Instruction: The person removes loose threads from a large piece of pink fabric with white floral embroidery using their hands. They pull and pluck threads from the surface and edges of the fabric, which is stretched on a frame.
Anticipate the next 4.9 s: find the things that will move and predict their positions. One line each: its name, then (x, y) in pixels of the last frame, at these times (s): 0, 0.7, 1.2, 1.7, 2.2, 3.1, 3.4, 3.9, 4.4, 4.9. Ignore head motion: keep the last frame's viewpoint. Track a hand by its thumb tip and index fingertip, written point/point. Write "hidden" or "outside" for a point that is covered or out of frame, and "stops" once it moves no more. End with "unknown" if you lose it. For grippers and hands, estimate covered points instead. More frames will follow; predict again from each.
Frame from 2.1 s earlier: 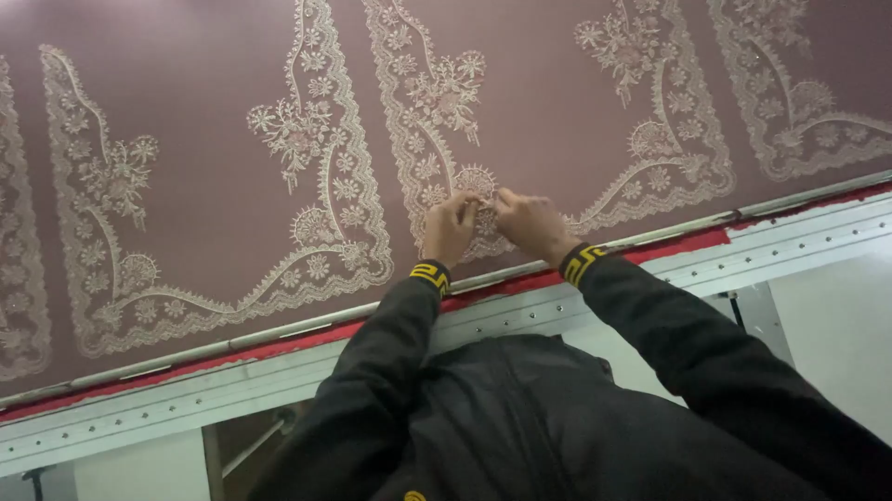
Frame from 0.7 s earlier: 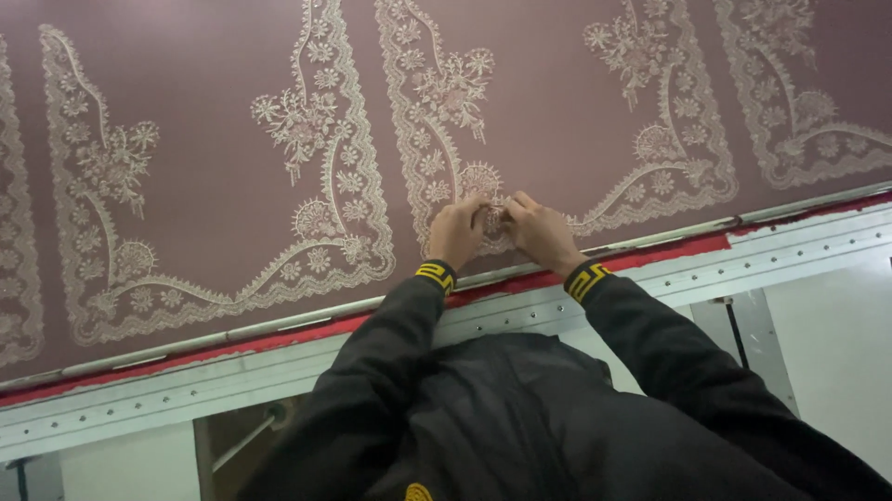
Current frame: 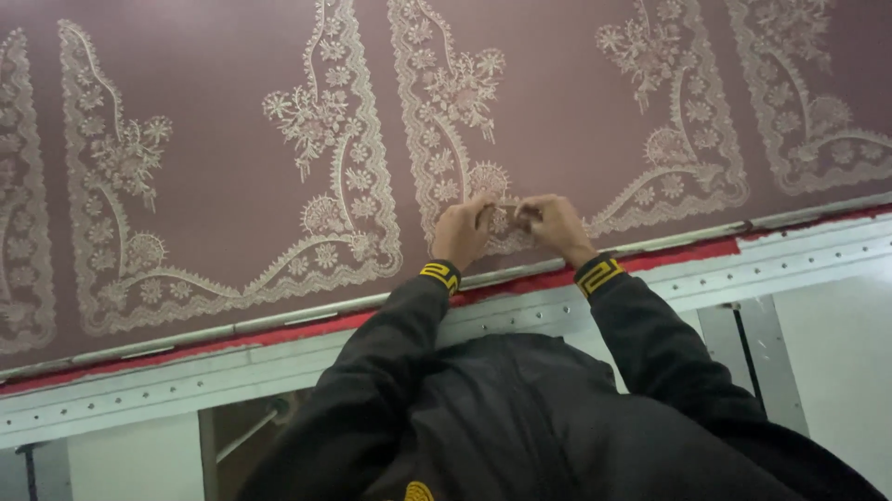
wad of loose pink thread: (513, 209) (531, 218) (530, 214) (526, 222) (480, 204) (510, 205) (520, 205) (507, 208) (522, 211) hidden
left hand: (489, 207)/(492, 205) (509, 221)/(506, 222) (511, 215)/(512, 208) (525, 258)/(518, 253) (474, 216)/(467, 215) (481, 231)/(478, 214) (473, 218)/(472, 212) (480, 226)/(479, 225) (501, 210)/(509, 212) (485, 238)/(498, 222)
right hand: (520, 222)/(512, 220) (526, 229)/(524, 226) (530, 222)/(530, 218) (527, 224)/(526, 218) (494, 206)/(493, 199) (534, 201)/(529, 203) (519, 209)/(517, 208) (515, 210)/(513, 212) (525, 208)/(523, 210) (534, 221)/(523, 209)

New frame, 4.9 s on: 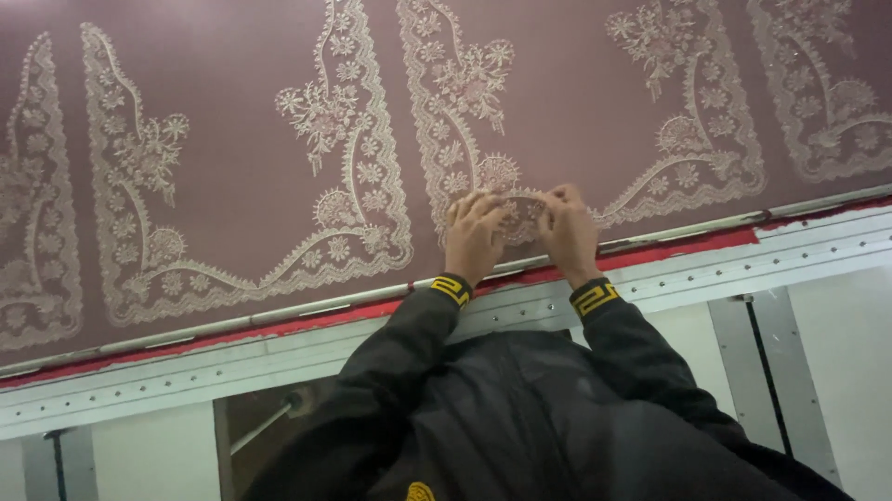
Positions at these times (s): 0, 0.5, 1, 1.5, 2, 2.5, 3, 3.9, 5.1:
left hand: (495, 230)/(508, 215) (491, 228)/(501, 179) (517, 232)/(510, 187) (493, 226)/(496, 222) (511, 217)/(513, 216) (513, 196)/(512, 196) (495, 209)/(503, 202) (447, 178)/(451, 176) (532, 230)/(531, 235)
right hand: (544, 213)/(533, 201) (539, 213)/(529, 202) (550, 227)/(545, 189) (548, 227)/(531, 210) (553, 227)/(539, 212) (527, 221)/(524, 209) (506, 214)/(514, 210) (455, 258)/(432, 235) (539, 253)/(543, 228)

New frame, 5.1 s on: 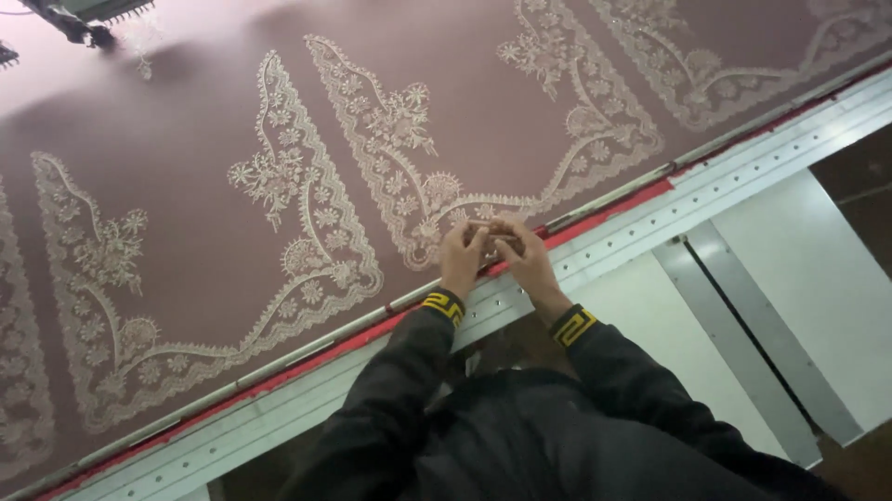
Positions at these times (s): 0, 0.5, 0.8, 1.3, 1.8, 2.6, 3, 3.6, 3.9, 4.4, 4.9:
wad of loose pink thread: (489, 237) (501, 310) (511, 365) (548, 487) hidden hidden hidden hidden hidden hidden hidden
left hand: (484, 227)/(485, 233) (500, 293)/(497, 260) (504, 342)/(518, 319) (528, 462)/(518, 435) outside/(592, 482) outside outside/(841, 497) outside/(864, 449) outside/(876, 436) outside/(857, 385) (851, 275)/(793, 222)
right hand: (494, 241)/(491, 219) (498, 308)/(495, 292) (512, 355)/(506, 354) (554, 485)/(552, 451) outside outside outside outside outside outside (874, 288)/outside

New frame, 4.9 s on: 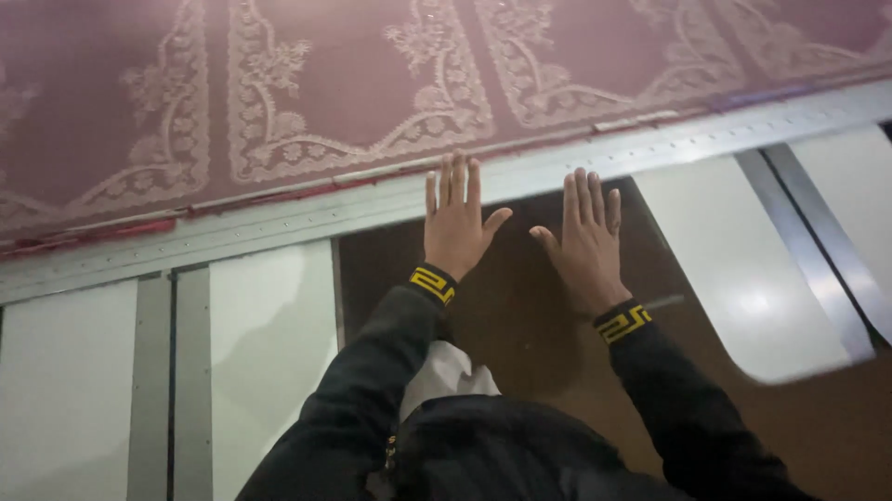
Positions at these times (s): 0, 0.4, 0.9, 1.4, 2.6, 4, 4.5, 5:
bunch of loose pink thread strands: hidden hidden hidden hidden hidden (333, 103) (353, 117) (344, 113)
left hand: (513, 213)/(474, 161) (466, 120)/(428, 86) (434, 100)/(398, 72) (423, 122)/(417, 115) (377, 141)/(377, 140) (330, 118)/(333, 120) (351, 137)/(354, 138) (310, 151)/(308, 147)
right hand: (528, 227)/(570, 176) (478, 120)/(503, 78) (454, 90)/(466, 58) (455, 117)/(444, 99) (393, 124)/(390, 127) (333, 79)/(336, 82) (346, 107)/(345, 113) (343, 110)/(337, 113)

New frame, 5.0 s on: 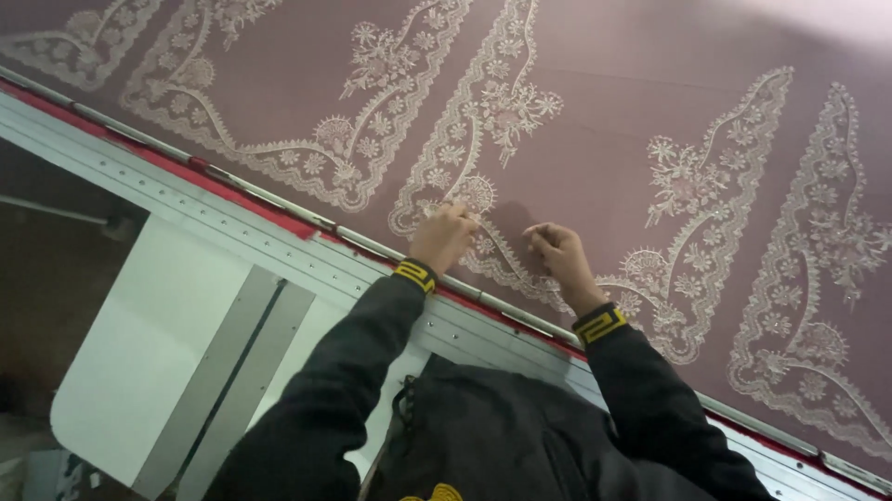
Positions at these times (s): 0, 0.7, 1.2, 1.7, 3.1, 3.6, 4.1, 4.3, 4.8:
bunch of loose pink thread strands: (531, 241) (520, 249) (512, 249) (482, 232) (489, 227) (492, 229) (497, 229) stops
left hand: (470, 239)/(472, 233) (478, 231)/(490, 212) (445, 191)/(452, 190) (449, 189)/(457, 210) (466, 236)/(471, 231) (470, 229)/(476, 228) (469, 236)/(477, 230) (469, 242)/(476, 236) (496, 227)/(495, 227)
right hand: (532, 238)/(524, 235) (519, 244)/(510, 243) (515, 242)/(507, 241) (492, 241)/(490, 228) (488, 241)/(491, 236) (500, 237)/(495, 228) (486, 242)/(487, 235) (486, 248)/(482, 236) (504, 232)/(501, 235)

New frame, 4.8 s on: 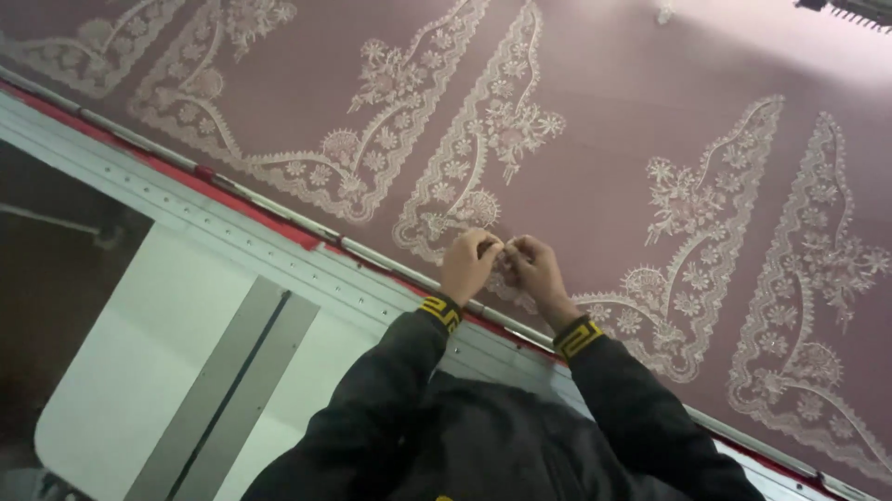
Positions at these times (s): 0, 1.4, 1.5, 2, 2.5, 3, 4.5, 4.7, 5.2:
bunch of loose pink thread strands: (506, 246) (523, 250) (522, 250) (529, 251) (523, 251) (556, 255) (654, 222) (669, 222) (682, 222)
left hand: (498, 244)/(498, 245) (463, 180)/(450, 177) (459, 182)/(450, 181) (456, 180)/(447, 185) (512, 202)/(511, 208) (565, 151)/(571, 134) (604, 229)/(617, 226) (627, 243)/(641, 241) (658, 259)/(666, 266)
right hand: (506, 250)/(503, 252) (520, 248)/(516, 255) (522, 247)/(516, 254) (527, 249)/(522, 254) (520, 249)/(515, 252) (554, 253)/(547, 256) (684, 199)/(685, 190) (714, 200)/(714, 189) (707, 174)/(708, 172)

